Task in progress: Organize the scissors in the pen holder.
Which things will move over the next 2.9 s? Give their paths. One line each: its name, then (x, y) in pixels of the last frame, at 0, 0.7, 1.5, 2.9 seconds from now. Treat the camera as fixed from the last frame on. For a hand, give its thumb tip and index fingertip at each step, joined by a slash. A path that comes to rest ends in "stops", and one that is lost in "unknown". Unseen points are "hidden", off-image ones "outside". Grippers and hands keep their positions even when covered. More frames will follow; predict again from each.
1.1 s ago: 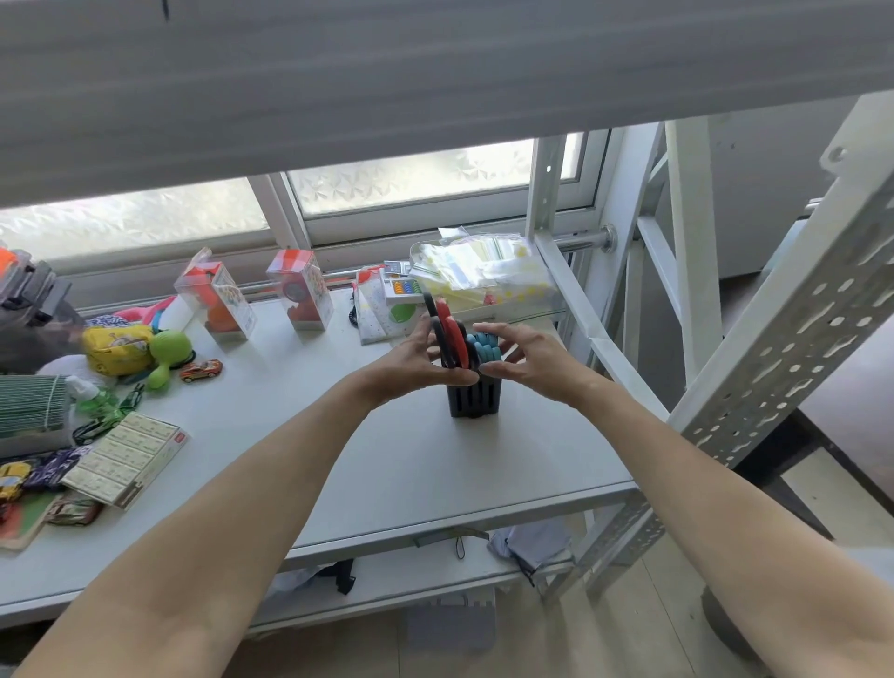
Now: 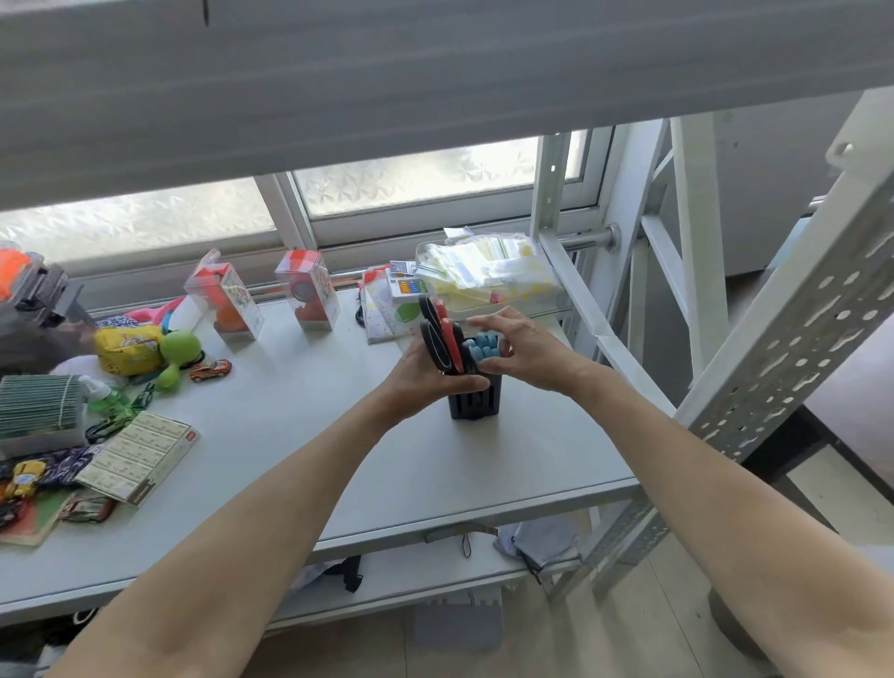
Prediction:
left hand: (489, 383)/(467, 336) (477, 383)/(458, 334) (464, 381)/(456, 342) (453, 399)/(449, 380)
right hand: (480, 362)/(468, 322) (486, 363)/(470, 325) (478, 397)/(481, 363) (472, 395)/(468, 356)

